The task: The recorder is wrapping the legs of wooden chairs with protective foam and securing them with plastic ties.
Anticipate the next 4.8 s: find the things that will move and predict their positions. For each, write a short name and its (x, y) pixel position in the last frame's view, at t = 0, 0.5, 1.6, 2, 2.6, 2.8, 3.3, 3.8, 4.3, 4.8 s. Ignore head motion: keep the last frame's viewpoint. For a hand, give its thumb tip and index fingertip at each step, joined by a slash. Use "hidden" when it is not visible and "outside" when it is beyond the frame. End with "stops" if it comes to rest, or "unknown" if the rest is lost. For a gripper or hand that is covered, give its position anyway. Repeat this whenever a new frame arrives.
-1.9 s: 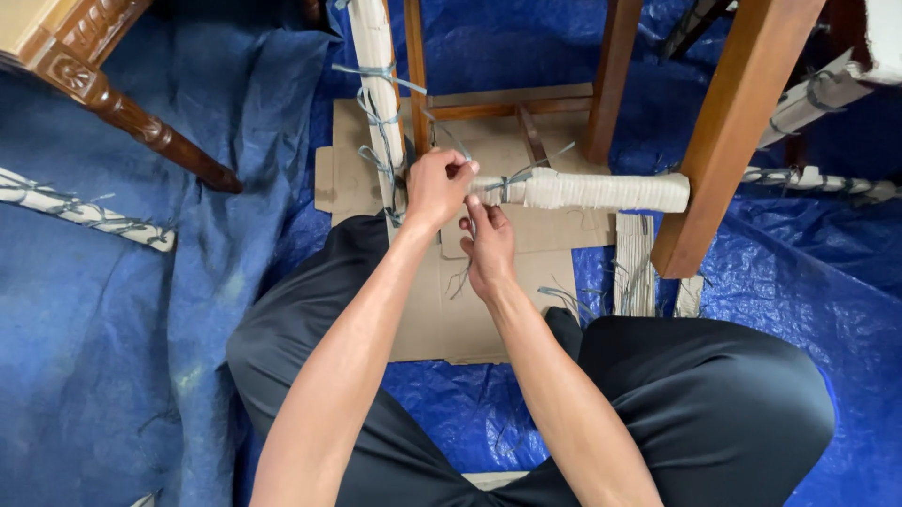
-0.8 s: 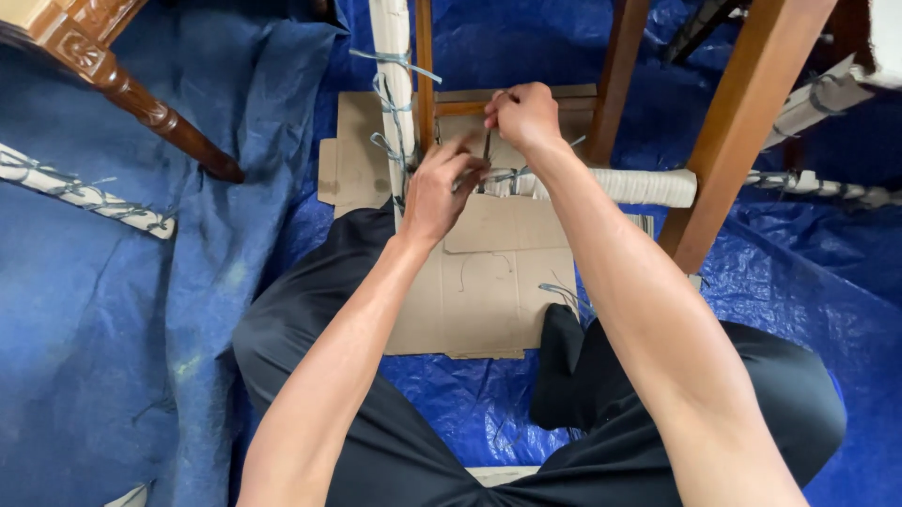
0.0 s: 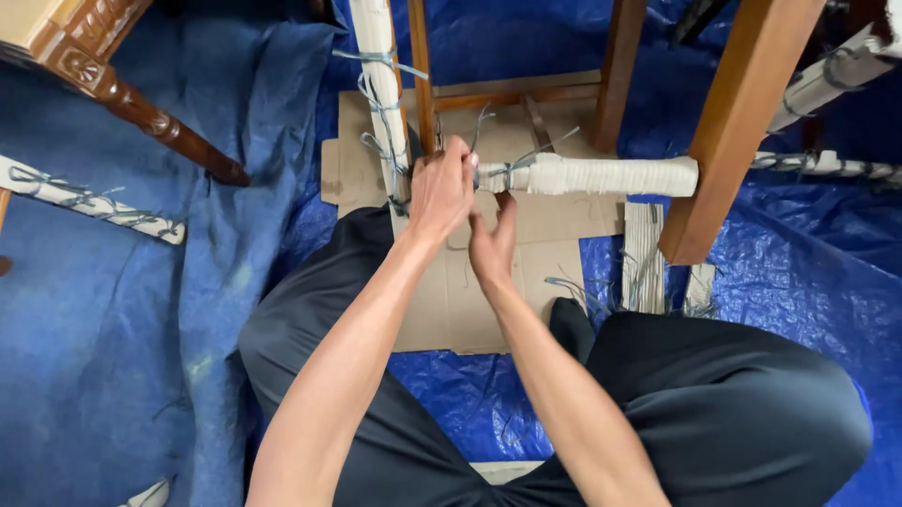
grey-blue plastic tie string: (476, 166) (475, 183) (468, 191) (482, 177) (477, 177) (470, 174) (465, 164) (475, 174) stops
left hand: (473, 156)/(464, 157) (476, 157)/(467, 161) (471, 192)/(472, 194) (478, 212)/(476, 204) (464, 214)/(460, 219) (458, 168)/(449, 172) (470, 174)/(455, 150) (444, 173)/(453, 170) (472, 179)/(468, 180) (470, 167)/(473, 176)
right hand: (477, 208)/(497, 188) (477, 215)/(471, 223) (495, 186)/(473, 177) (486, 151)/(487, 143) (478, 148)/(478, 148) (472, 165)/(468, 162) (468, 166)/(471, 168) (471, 165)/(477, 172) (485, 177)/(481, 167) (490, 170)/(489, 162)

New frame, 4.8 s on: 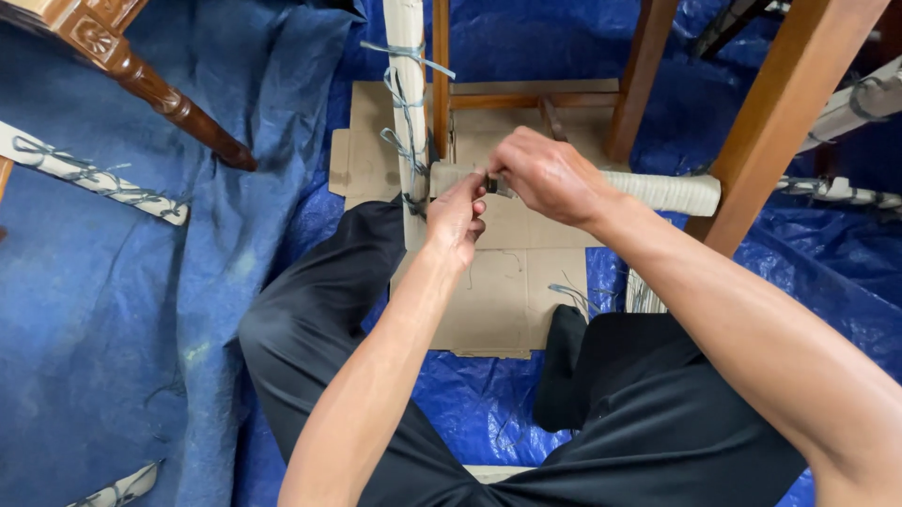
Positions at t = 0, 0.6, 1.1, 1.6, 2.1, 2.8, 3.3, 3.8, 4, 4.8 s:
left hand: (480, 172)/(482, 182) (473, 205)/(476, 212) (477, 204)/(478, 212) (467, 203)/(465, 209) (471, 170)/(460, 173) (464, 172)/(465, 167) (484, 185)/(466, 149) (465, 169)/(460, 172) (461, 175)/(458, 180) (468, 201)/(463, 201)
right hand: (503, 178)/(502, 171) (491, 147)/(499, 146) (489, 172)/(491, 165) (483, 154)/(489, 155) (480, 166)/(485, 160) (477, 162)/(489, 170) (479, 164)/(486, 167) (478, 162)/(485, 168) (474, 165)/(483, 168) (476, 175)/(480, 173)

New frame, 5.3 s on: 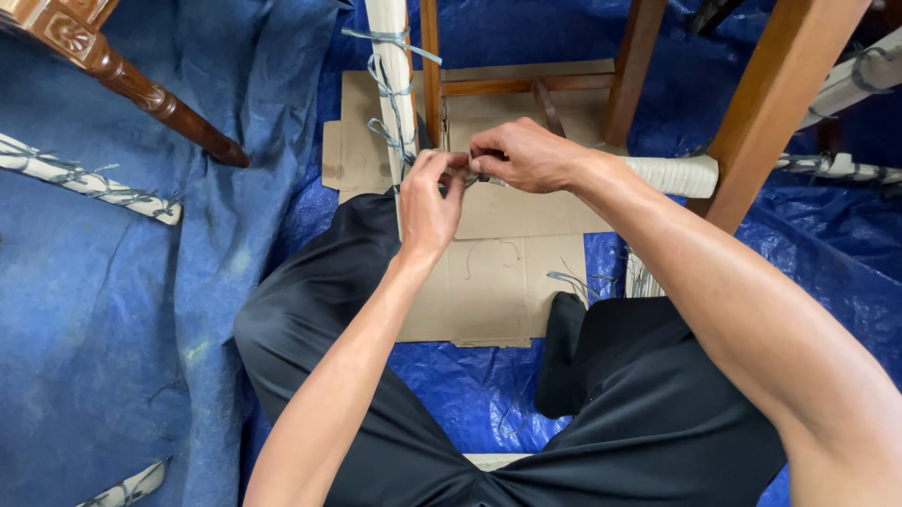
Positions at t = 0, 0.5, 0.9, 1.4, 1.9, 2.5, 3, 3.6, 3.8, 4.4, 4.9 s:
left hand: (463, 173)/(465, 159) (462, 174)/(459, 173) (451, 158)/(451, 146) (477, 175)/(469, 172) (473, 180)/(469, 177) (474, 188)/(472, 188) (485, 178)/(473, 179) (486, 180)/(475, 181) (483, 193)/(477, 191) (458, 206)/(464, 201) (481, 222)/(482, 219)
right hand: (476, 166)/(478, 166) (474, 168)/(477, 166) (475, 167)/(470, 159) (489, 162)/(499, 157) (490, 159)/(489, 153) (492, 161)/(496, 155) (485, 161)/(477, 153) (497, 145)/(495, 142) (504, 133)/(507, 130) (505, 130)/(510, 132) (498, 138)/(503, 144)

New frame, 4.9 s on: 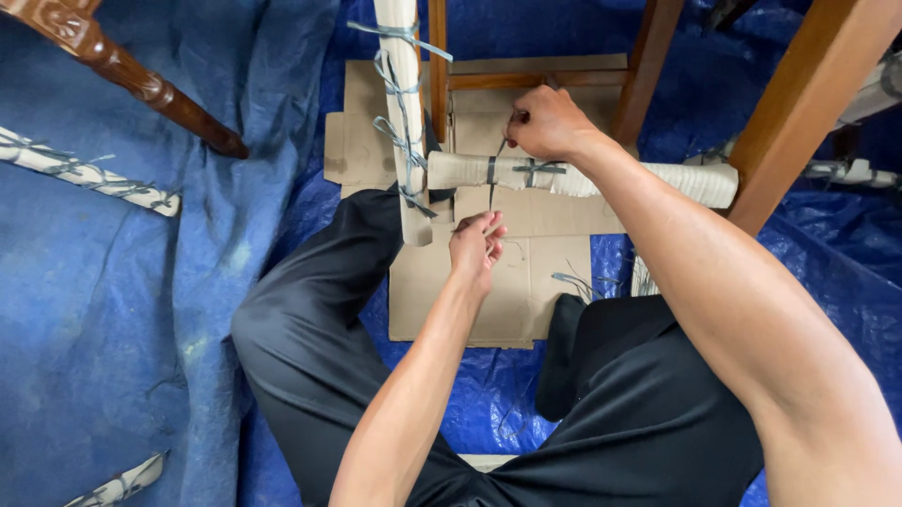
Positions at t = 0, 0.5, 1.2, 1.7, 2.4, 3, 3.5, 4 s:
grey-blue plastic tie string: (492, 169) (487, 156) stops
left hand: (488, 216)/(490, 213) (475, 161)/(467, 162) (484, 101)/(478, 105) (471, 141)/(463, 139) (481, 152)/(476, 147) (472, 141)/(474, 160) (471, 143)/(477, 153) (469, 167)/(467, 176)
right hand: (509, 131)/(514, 137) (490, 127)/(494, 129) (483, 137)/(483, 143) (479, 136)/(488, 149) (486, 150)/(494, 149) (492, 145)/(495, 132) (503, 134)/(505, 125) (497, 116)/(501, 115)

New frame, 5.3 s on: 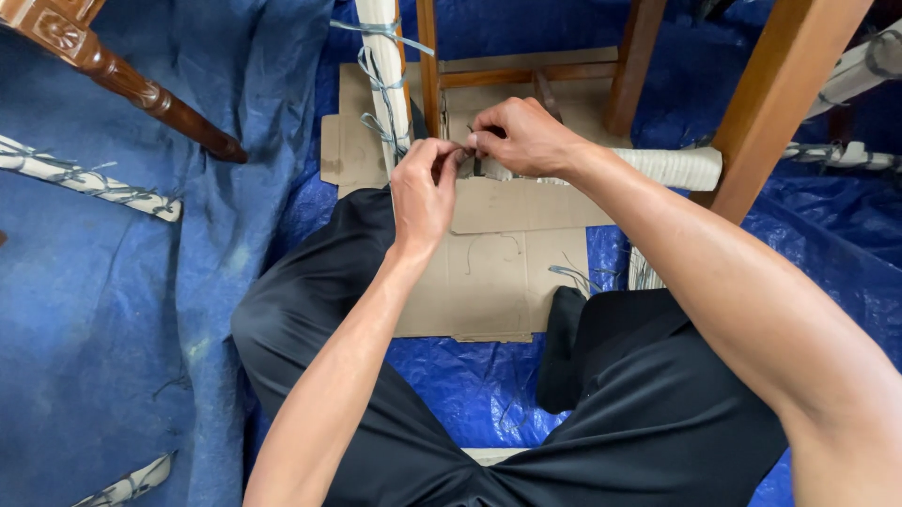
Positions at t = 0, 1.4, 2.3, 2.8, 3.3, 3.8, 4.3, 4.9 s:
left hand: (457, 154)/(456, 149) (467, 157)/(465, 119) (471, 144)/(460, 119) (469, 148)/(475, 138) (470, 139)/(471, 135) (472, 139)/(480, 133) (475, 148)/(477, 138) (470, 147)/(468, 140)
right hand: (471, 140)/(476, 145) (478, 157)/(482, 148) (489, 147)/(482, 131) (486, 147)/(495, 134) (489, 148)/(487, 138) (489, 147)/(495, 133) (490, 144)/(496, 132) (494, 158)/(500, 148)

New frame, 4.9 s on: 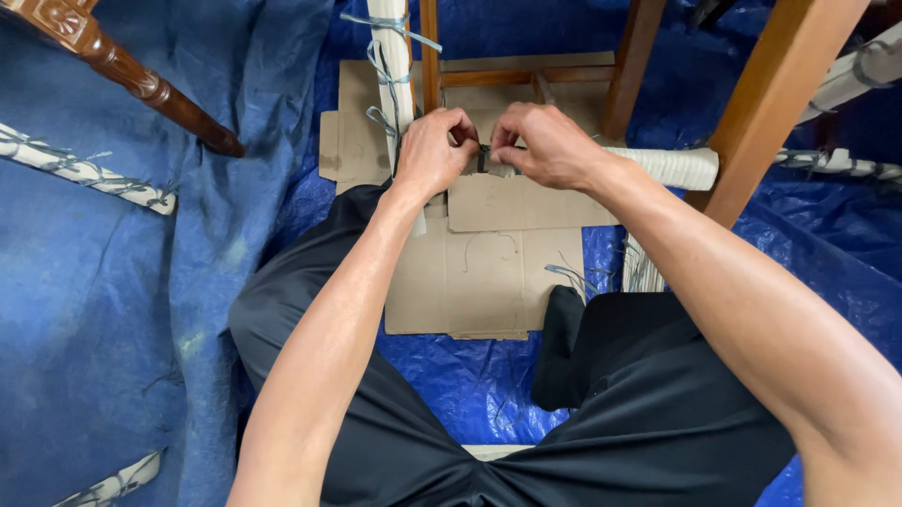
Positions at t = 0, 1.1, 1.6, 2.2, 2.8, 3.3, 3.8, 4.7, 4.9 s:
grey-blue plastic tie string: hidden hidden hidden hidden (730, 314) (860, 329) (490, 327) (885, 343) hidden
right hand: (495, 156)/(501, 146) (757, 392)/(750, 391) (739, 401)/(725, 402) (619, 307)/(625, 290) (800, 323)/(788, 324) (824, 448)/(813, 471) (509, 359)/(499, 365) outside outside

